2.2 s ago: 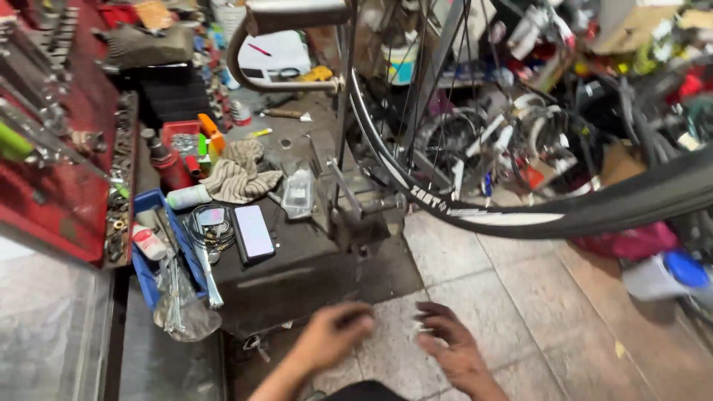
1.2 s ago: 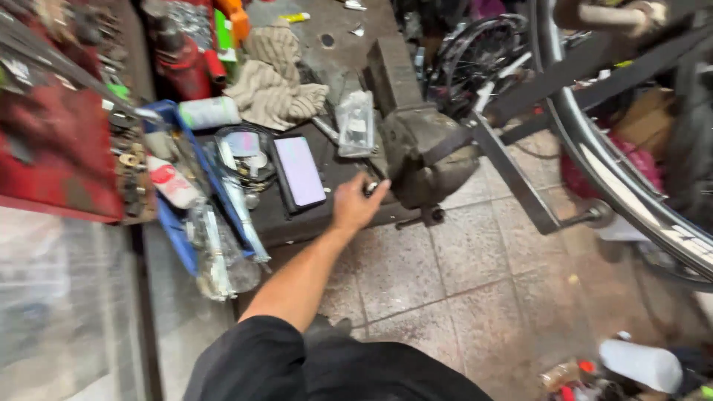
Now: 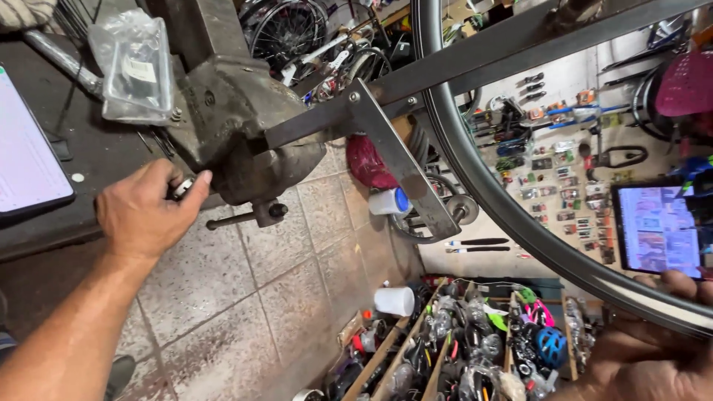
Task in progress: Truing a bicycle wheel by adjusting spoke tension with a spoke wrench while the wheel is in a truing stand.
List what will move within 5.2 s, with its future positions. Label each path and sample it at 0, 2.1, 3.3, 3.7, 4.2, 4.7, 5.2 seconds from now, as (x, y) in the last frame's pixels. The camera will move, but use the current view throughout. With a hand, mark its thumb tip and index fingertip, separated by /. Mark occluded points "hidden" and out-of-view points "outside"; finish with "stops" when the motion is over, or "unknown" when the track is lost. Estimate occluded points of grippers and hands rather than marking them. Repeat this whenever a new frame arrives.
round silver spoke wrench: (183, 188) (177, 182) (642, 287) outside outside outside outside
black-rimmed spoked bicycle wheel: (579, 145) hidden outside outside outside outside outside
left hand: (205, 174)/(176, 186) (199, 168)/(169, 180) (618, 321)/(652, 293) outside outside outside outside

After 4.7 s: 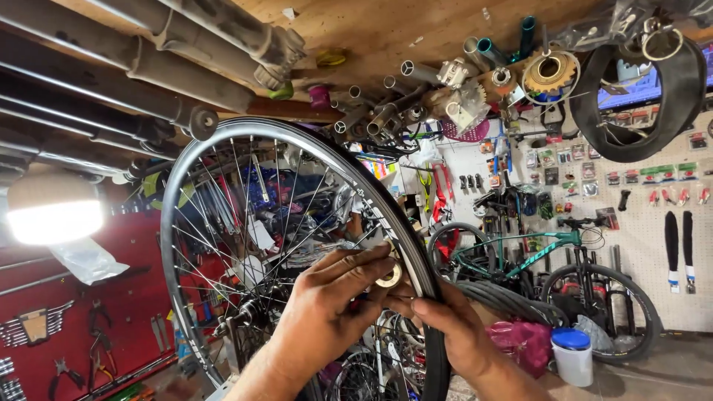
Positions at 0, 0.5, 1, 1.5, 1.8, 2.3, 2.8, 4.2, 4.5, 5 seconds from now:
round silver spoke wrench: (387, 273) (390, 263) (387, 261) (388, 258) (379, 253) (349, 236) (374, 242) (382, 260) (365, 243) (380, 258)
left hand: (386, 288)/(393, 263) (395, 277)/(394, 256) (385, 261)/(391, 258) (396, 274)/(387, 245) (380, 235)/(376, 266) (366, 250)/(349, 214) (392, 260)/(375, 225) (388, 268)/(389, 249) (374, 256)/(365, 243) (399, 275)/(377, 247)
right hand: (416, 305)/(395, 275) (419, 301)/(407, 255) (414, 303)/(400, 266) (411, 293)/(401, 262) (411, 315)/(391, 272) (400, 301)/(376, 245) (403, 296)/(387, 267) (409, 314)/(381, 258) (417, 321)/(381, 257) (411, 314)/(392, 264)

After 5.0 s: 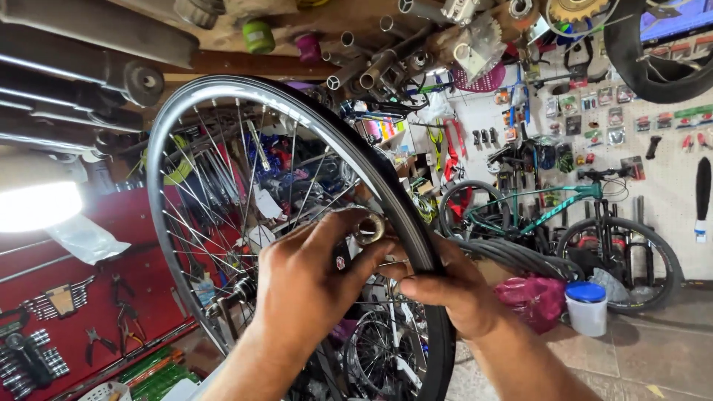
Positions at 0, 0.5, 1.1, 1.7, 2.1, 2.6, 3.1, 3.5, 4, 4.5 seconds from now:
round silver spoke wrench: (369, 228) (378, 232) (376, 227) (350, 212) (363, 241) (369, 236) (357, 257) (356, 246) (352, 230) (359, 250)
black-rimmed spoked bicycle wheel: (292, 254) (303, 251) (293, 258) (283, 263) (283, 258) (287, 259) (304, 261) (323, 264) (290, 279) (285, 272)
left hand: (390, 245)/(365, 216) (380, 246)/(376, 219) (382, 245)/(370, 211) (364, 222)/(357, 192) (379, 258)/(354, 206) (391, 246)/(356, 217) (363, 267)/(365, 245) (355, 232)/(355, 226) (349, 228)/(366, 223) (370, 273)/(344, 271)
right hand: (405, 285)/(385, 233) (405, 286)/(388, 215) (401, 280)/(384, 235) (399, 309)/(375, 239) (395, 292)/(374, 238) (396, 287)/(381, 241) (400, 296)/(398, 225) (392, 294)/(386, 240) (375, 259)/(361, 221) (371, 267)/(368, 224)

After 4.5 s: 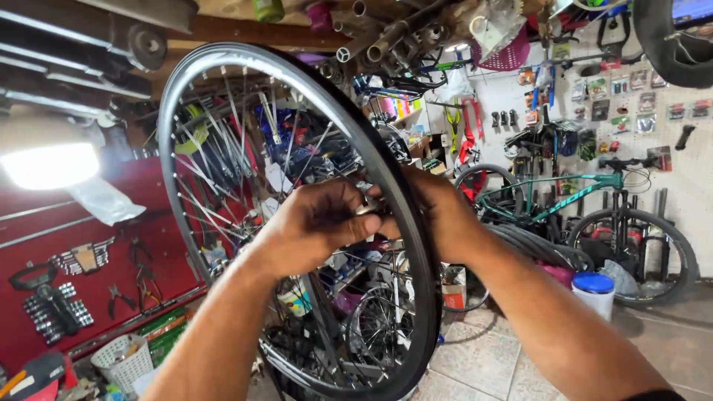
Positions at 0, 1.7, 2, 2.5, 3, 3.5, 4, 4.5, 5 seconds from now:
round silver spoke wrench: (368, 207) outside outside outside (384, 242) (412, 219) (411, 212) (411, 213) (398, 208)
black-rimmed spoked bicycle wheel: (295, 226) hidden (387, 276) (324, 276) (294, 235) (318, 230) stops
left hand: (377, 229)/(352, 227) outside outside outside (399, 255)/(386, 234) (426, 223)/(400, 213) (433, 241)/(427, 204) (414, 197)/(415, 218) (412, 224)/(402, 208)

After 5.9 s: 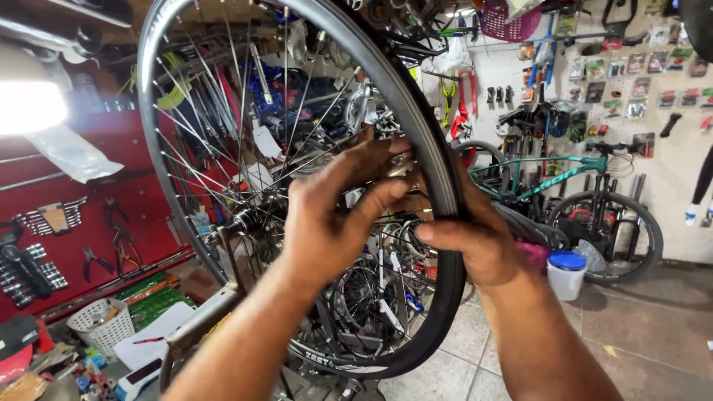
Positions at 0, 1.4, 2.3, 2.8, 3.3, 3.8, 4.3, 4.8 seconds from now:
round silver spoke wrench: (400, 167) (409, 183) (394, 175) (417, 183) (403, 170) (383, 168) outside outside
black-rimmed spoked bicycle wheel: (295, 184) (313, 178) (314, 181) (315, 178) (309, 180) (288, 182) (319, 271) (325, 321)
left hand: (405, 190)/(398, 148) (403, 206)/(416, 176) (412, 196)/(397, 179) (428, 186)/(412, 169) (399, 164)/(408, 129) (403, 190)/(378, 172) outside outside
right hand: (422, 231)/(408, 152) (430, 237)/(426, 152) (432, 249)/(410, 177) (434, 248)/(416, 178) (426, 242)/(423, 204) (420, 222)/(410, 176) (447, 289)/(424, 287) (331, 312)/(320, 361)

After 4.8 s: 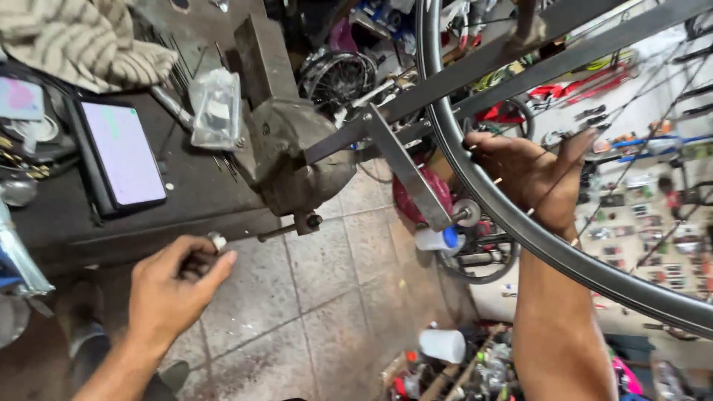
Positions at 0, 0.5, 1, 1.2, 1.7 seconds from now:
round silver spoke wrench: (215, 242) (258, 204) (249, 203) stops
black-rimmed spoked bicycle wheel: (579, 139) (607, 151) (628, 136) (638, 129) (618, 138)
left hand: (231, 257)/(214, 256) (264, 219)/(252, 210) (256, 217)/(241, 204) (254, 215)/(236, 210) (256, 212)/(238, 209)
right hand: (592, 141)/(490, 153) outside/(686, 339) unknown

